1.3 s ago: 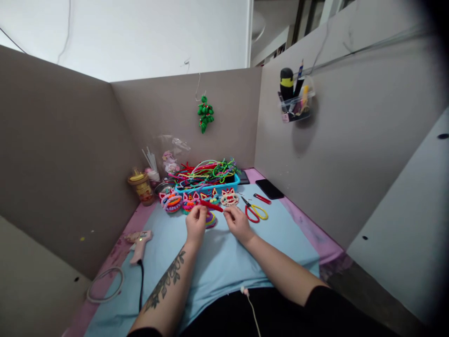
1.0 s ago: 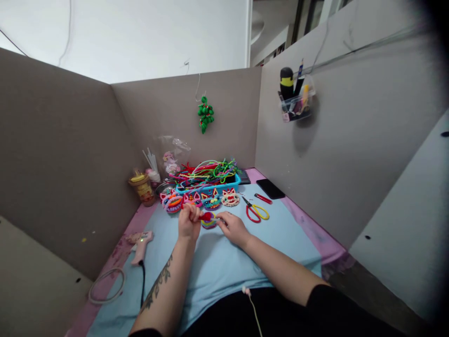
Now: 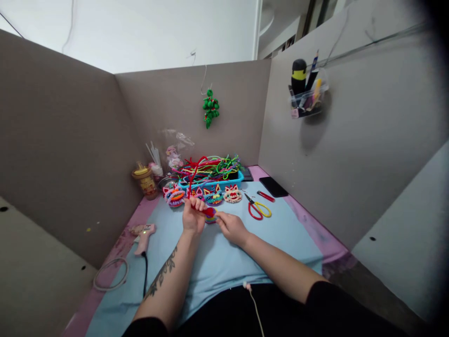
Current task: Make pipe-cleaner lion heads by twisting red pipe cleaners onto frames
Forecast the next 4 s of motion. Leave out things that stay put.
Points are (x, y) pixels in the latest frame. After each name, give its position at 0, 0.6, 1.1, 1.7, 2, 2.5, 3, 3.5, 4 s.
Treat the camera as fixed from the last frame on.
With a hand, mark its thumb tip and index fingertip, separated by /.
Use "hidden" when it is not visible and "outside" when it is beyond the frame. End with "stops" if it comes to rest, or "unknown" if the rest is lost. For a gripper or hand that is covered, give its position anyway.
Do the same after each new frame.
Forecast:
red pipe cleaner: (207, 213) (217, 204) (224, 210) (222, 208) (225, 209) (225, 203) (210, 205) (210, 216) (211, 218)
thin translucent white stick: (216, 216) hidden hidden hidden hidden hidden (220, 208) (219, 215) (220, 215)
left hand: (186, 197)/(194, 208) (208, 204)/(207, 198) (220, 213)/(222, 209) (222, 213)/(225, 210) (216, 209)/(222, 206) (217, 209)/(218, 196) (198, 203)/(193, 189) (189, 200)/(190, 190) (192, 205)/(194, 189)
right hand: (217, 221)/(213, 217) (229, 210)/(224, 208) (226, 212)/(223, 208) (228, 211)/(222, 207) (229, 212)/(224, 207) (234, 208)/(230, 203) (227, 212)/(223, 208) (228, 217)/(224, 214) (228, 217)/(224, 214)

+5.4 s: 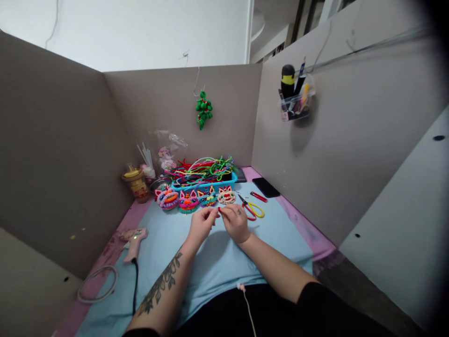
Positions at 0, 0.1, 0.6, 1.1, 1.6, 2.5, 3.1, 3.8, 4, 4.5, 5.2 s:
red pipe cleaner: (218, 213) (218, 214) (217, 210) (219, 208) (218, 211) (217, 206) (214, 207) stops
left hand: (217, 210)/(219, 216) (217, 209)/(218, 218) (212, 209)/(216, 209) (214, 209)/(215, 211) (212, 207)/(214, 214) (208, 206)/(208, 207) (206, 204)/(204, 214) (202, 203)/(203, 202) (201, 203)/(202, 206) (198, 202)/(200, 205) (202, 203)/(203, 203)

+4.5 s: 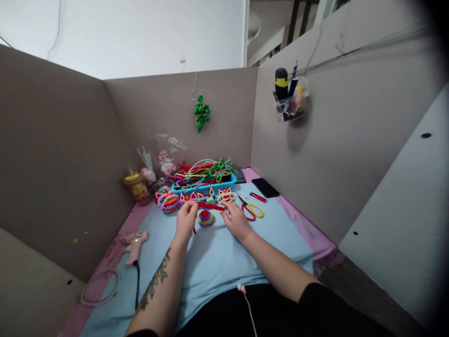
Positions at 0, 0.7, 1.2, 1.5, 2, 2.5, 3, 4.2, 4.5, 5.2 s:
red pipe cleaner: (210, 206) (212, 207) (216, 212) (217, 213) (218, 214) (216, 218) (215, 218) (215, 219) (208, 214) (185, 205)
thin translucent white stick: hidden hidden hidden hidden hidden hidden hidden (229, 203) (215, 191) (167, 215)
left hand: (198, 204)/(199, 207) (201, 204)/(203, 205) (215, 211)/(214, 212) (214, 211)/(214, 217) (217, 217)/(217, 215) (218, 219)/(219, 218) (217, 220)/(218, 220) (216, 218)/(216, 224) (210, 212)/(211, 214) (193, 203)/(190, 201)
right hand: (222, 211)/(221, 203) (221, 213)/(218, 205) (221, 214)/(218, 213) (221, 215)/(218, 215) (220, 217)/(218, 212) (218, 217)/(219, 219) (218, 218)/(218, 218) (221, 215)/(216, 214) (231, 204)/(233, 193) (244, 205)/(246, 206)

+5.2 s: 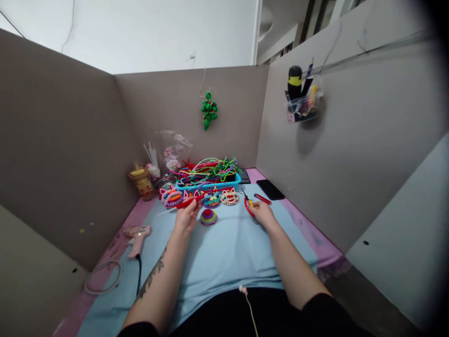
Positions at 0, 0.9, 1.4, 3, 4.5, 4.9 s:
red pipe cleaner: (188, 202) (197, 203) (198, 204) (199, 166) (208, 206) (208, 208)
red and yellow scissors: (249, 204) (228, 222) (229, 224) hidden (255, 206) (255, 206)
thin translucent white stick: (170, 211) (179, 205) (179, 203) (185, 169) (190, 202) (189, 203)
left hand: (196, 200)/(194, 198) (205, 202)/(203, 202) (203, 202)/(201, 203) (199, 166)/(197, 165) (214, 206)/(212, 212) (216, 206)/(212, 214)
right hand: (247, 205)/(250, 207) (228, 219)/(225, 228) (234, 218)/(223, 229) unknown

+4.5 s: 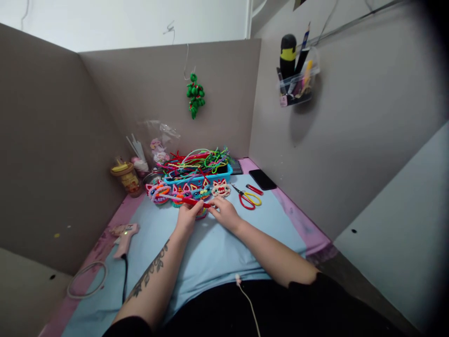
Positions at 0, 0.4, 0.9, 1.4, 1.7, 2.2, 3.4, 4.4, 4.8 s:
red pipe cleaner: (196, 202) (196, 204) (198, 204) (192, 209) (191, 214) (192, 217) (201, 216) (210, 197) (208, 198)
thin translucent white stick: (177, 198) (175, 200) (176, 200) (172, 196) (199, 221) (200, 223) hidden hidden hidden
left hand: (203, 202)/(200, 208) (204, 202)/(200, 210) (203, 202)/(202, 207) (180, 195)/(181, 196) (175, 196)/(180, 200) (178, 196)/(182, 204) (201, 199)/(209, 205) (200, 203)/(198, 197) (198, 201)/(196, 198)
right hand: (209, 208)/(207, 206) (209, 208)/(208, 208) (211, 207)/(209, 208) (205, 217)/(202, 210) (202, 224)/(201, 219) (200, 224)/(202, 224) unknown

